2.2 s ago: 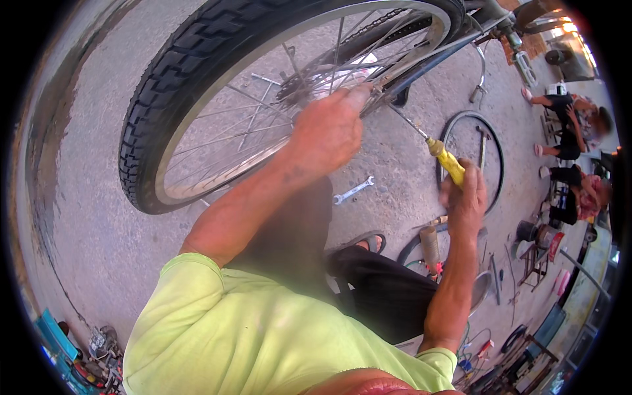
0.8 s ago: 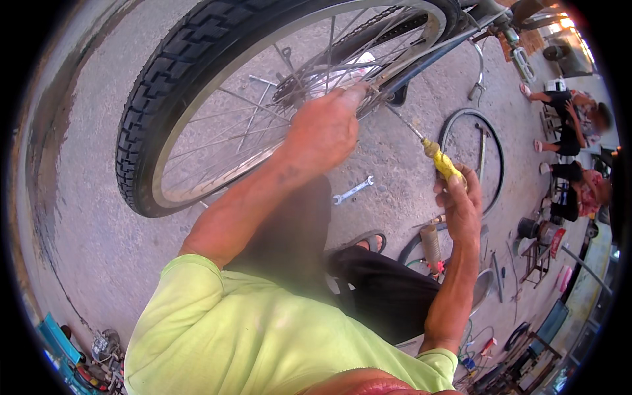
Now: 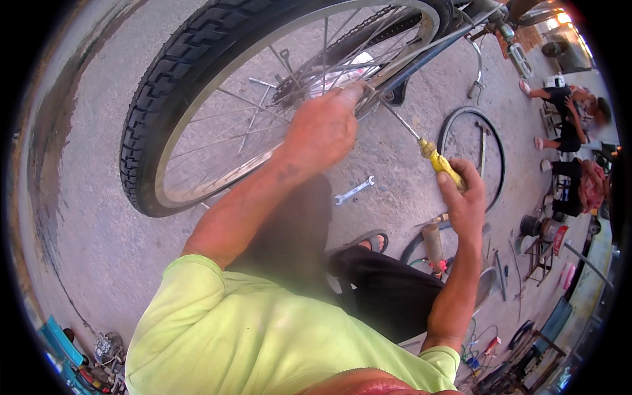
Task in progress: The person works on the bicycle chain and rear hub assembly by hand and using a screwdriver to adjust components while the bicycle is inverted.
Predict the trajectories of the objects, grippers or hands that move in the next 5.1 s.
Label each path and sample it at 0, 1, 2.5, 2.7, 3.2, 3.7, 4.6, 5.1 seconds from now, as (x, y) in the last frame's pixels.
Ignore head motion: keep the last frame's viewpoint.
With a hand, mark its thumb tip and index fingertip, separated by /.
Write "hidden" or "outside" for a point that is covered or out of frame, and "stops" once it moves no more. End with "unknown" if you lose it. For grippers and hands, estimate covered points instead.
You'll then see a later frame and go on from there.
right hand: (445, 168)/(446, 168) (448, 156)/(456, 144) (444, 161)/(444, 159) (450, 158)/(454, 151) (447, 159)/(452, 151) (439, 162)/(440, 162) stops

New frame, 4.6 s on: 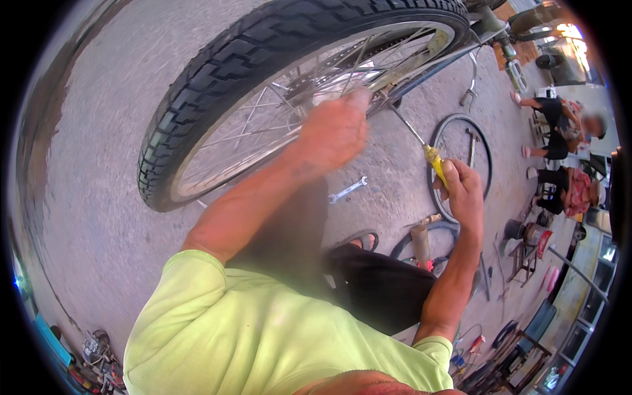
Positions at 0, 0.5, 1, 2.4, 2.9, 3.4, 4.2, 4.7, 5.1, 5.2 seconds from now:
yellow-handled screwdriver: (431, 153) (429, 153) (431, 154) (429, 152) (428, 151) (421, 152) stops
left hand: (360, 119)/(365, 98) (360, 120)/(362, 100) (360, 120)/(364, 100) (359, 120)/(366, 99) (356, 120)/(364, 100) (346, 114)/(352, 95) (345, 112)/(350, 94) (348, 115)/(354, 96) (351, 117)/(359, 98) (351, 117)/(358, 99)
right hand: (439, 169)/(438, 167) (438, 164)/(436, 168) (439, 165)/(437, 161) (439, 168)/(442, 163) (441, 165)/(445, 156) (434, 170)/(434, 162) (426, 173)/(424, 164) (423, 172)/(422, 176) (426, 174)/(425, 169) (426, 174)/(424, 168)

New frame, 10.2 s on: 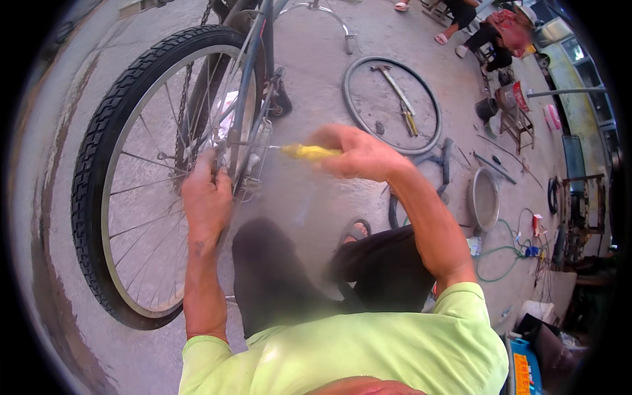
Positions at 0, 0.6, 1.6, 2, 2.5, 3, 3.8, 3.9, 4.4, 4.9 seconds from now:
yellow-handled screwdriver: (291, 150) (295, 147) (305, 138) (304, 139) (308, 140) (307, 145) (305, 147) (305, 140) (313, 137) (320, 130)
left hand: (221, 169)/(214, 150) (223, 167)/(217, 147) (230, 164)/(228, 142) (230, 165)/(227, 143) (230, 164)/(229, 143) (231, 164)/(229, 144) (231, 164)/(229, 144) (232, 165)/(230, 144) (233, 164)/(235, 148) (240, 165)/(240, 150)
right hand: (315, 165)/(312, 151) (318, 156)/(321, 140) (324, 144)/(329, 133) (323, 144)/(324, 128) (324, 150)/(325, 140) (321, 154)/(321, 148) (319, 153)/(320, 147) (321, 149)/(324, 131) (324, 147)/(327, 139) (333, 133)/(339, 131)

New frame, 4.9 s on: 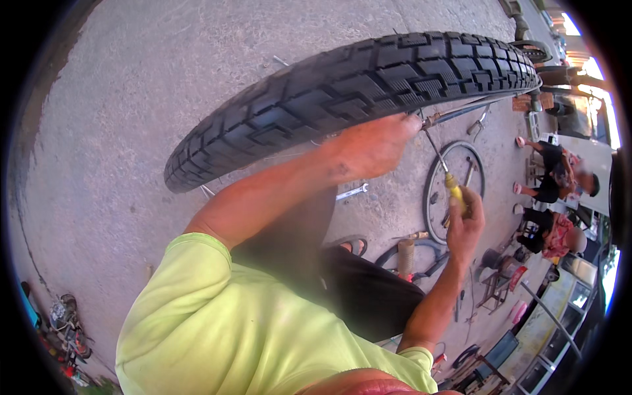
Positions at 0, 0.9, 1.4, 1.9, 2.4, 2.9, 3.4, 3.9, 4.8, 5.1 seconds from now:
yellow-handled screwdriver: (450, 181) (520, 209) (522, 212) (526, 210) (515, 204) (525, 207) (521, 208) (509, 203) (526, 256) (424, 229)
left hand: (399, 140)/(408, 131) (397, 133)/(405, 127) stops
right hand: (458, 194)/(457, 195) (447, 196)/(454, 188) (452, 193)/(456, 186) (458, 192)/(452, 192) (455, 191)/(454, 189) (447, 197)/(454, 189) (450, 193)/(451, 189) (445, 195)/(455, 186) (425, 211)/(418, 217) (397, 227)/(401, 223)

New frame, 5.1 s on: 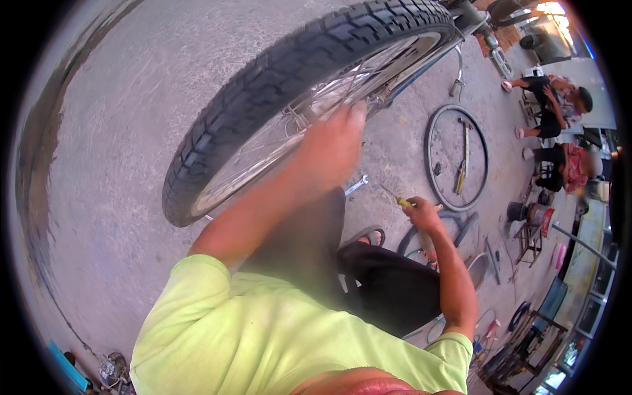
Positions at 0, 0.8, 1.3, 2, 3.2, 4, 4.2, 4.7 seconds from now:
yellow-handled screwdriver: (401, 200) (357, 235) stops
small metal pliers: hidden hidden (348, 152) (272, 199) (293, 174) (346, 112) (348, 111) (351, 108)
left hand: (350, 130)/(359, 108) (328, 171)/(342, 153) (326, 166)/(348, 154) (267, 206)/(272, 194) (289, 183)/(295, 165) (338, 132)/(342, 111) stops
right hand: (404, 208)/(407, 203) (402, 186)/(401, 183) (382, 110)/(372, 97) (363, 103)/(353, 106) (361, 102)/(349, 102) (390, 98)/(365, 97) stops

